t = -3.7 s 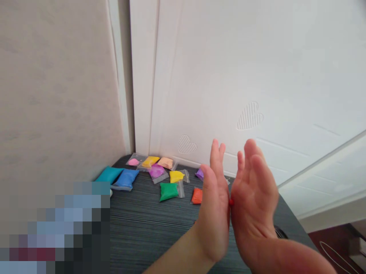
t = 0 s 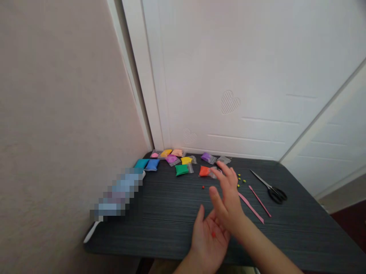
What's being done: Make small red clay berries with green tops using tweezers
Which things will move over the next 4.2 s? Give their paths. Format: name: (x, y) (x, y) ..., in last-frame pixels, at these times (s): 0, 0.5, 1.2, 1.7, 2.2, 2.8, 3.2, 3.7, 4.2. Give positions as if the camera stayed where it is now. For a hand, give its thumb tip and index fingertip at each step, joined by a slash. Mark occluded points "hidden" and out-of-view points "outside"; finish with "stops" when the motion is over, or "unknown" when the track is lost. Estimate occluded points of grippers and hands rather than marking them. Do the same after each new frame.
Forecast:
small red clay ball: (214, 235) (208, 226) (210, 185) (207, 186) (208, 187) (209, 187) (209, 187) (209, 187) hidden
bag of green clay: (183, 170) (183, 170) (183, 170) (183, 170) (183, 170) (185, 170) (183, 169) (201, 176) (204, 180)
left hand: (209, 206)/(223, 204) (202, 201)/(216, 197) (179, 168)/(186, 165) (190, 173)/(190, 164) (189, 175)/(188, 164) (187, 174)/(185, 162) (186, 172)/(182, 160) (199, 179)/(203, 171) (202, 185)/(205, 174)
right hand: (212, 188)/(211, 170) (214, 226)/(210, 221) (213, 188)/(210, 182) (209, 188)/(205, 183) (210, 190)/(207, 185) (211, 189)/(208, 189) (211, 189)/(208, 186) (217, 182)/(213, 178) (213, 178)/(209, 174)

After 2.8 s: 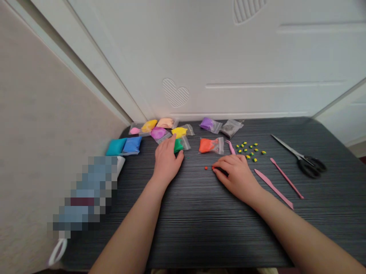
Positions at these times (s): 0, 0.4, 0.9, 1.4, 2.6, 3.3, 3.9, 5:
bag of green clay: (178, 145) (175, 145) (200, 156) (205, 162) (208, 173) (208, 175) (215, 178) (213, 183)
left hand: (181, 151)/(177, 135) (179, 149)/(170, 132) (197, 162)/(202, 151) (202, 170)/(206, 157) (211, 180)/(213, 163) (210, 184)/(212, 166) (216, 192)/(214, 171) (210, 191)/(213, 173)
right hand: (216, 170)/(213, 169) (216, 170)/(212, 166) (226, 165)/(220, 158) (220, 161)/(212, 155) (222, 172)/(216, 168) (224, 176)/(212, 171) (223, 179)/(214, 171) (219, 176)/(212, 175)

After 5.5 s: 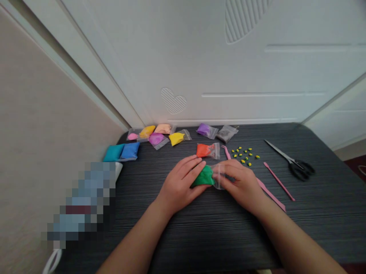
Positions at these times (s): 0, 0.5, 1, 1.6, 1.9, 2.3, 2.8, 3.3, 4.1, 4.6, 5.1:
bag of green clay: (205, 176) (206, 177) (196, 167) (187, 157) (187, 157) (186, 157) (187, 157) (182, 153) (165, 152) stops
tiny green clay piece: hidden hidden (230, 157) hidden hidden hidden hidden hidden (226, 166) (220, 161) (226, 170)
left hand: (206, 186)/(208, 166) (207, 185)/(209, 168) (200, 175)/(196, 159) (191, 165)/(186, 151) (190, 164)/(186, 151) (190, 165)/(186, 151) (190, 164)/(186, 151) (185, 160)/(180, 149) (156, 148)/(170, 147) stops
right hand: (216, 176)/(212, 173) (217, 177)/(213, 173) (235, 164)/(231, 162) (238, 166)/(237, 165) (245, 158)/(237, 156) (241, 162)/(240, 158) (240, 163)/(238, 160) (248, 155)/(246, 162) (227, 166)/(228, 168) (226, 164)/(219, 157) (227, 171)/(228, 171)

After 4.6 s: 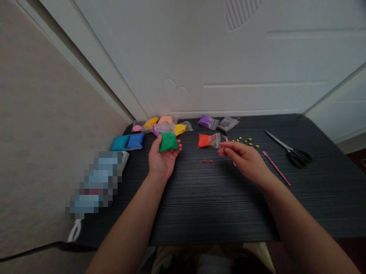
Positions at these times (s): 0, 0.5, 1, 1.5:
bag of green clay: (168, 140) (169, 141) (183, 146) (189, 148)
tiny green clay piece: (220, 148) (225, 155) (217, 160) (219, 161)
left hand: (161, 136)/(173, 137) (162, 137)/(174, 137) (177, 141)/(191, 142) (184, 147)/(192, 146)
right hand: (225, 151)/(219, 145) (226, 156)/(227, 156) (218, 160)/(222, 162) (221, 160)/(218, 158)

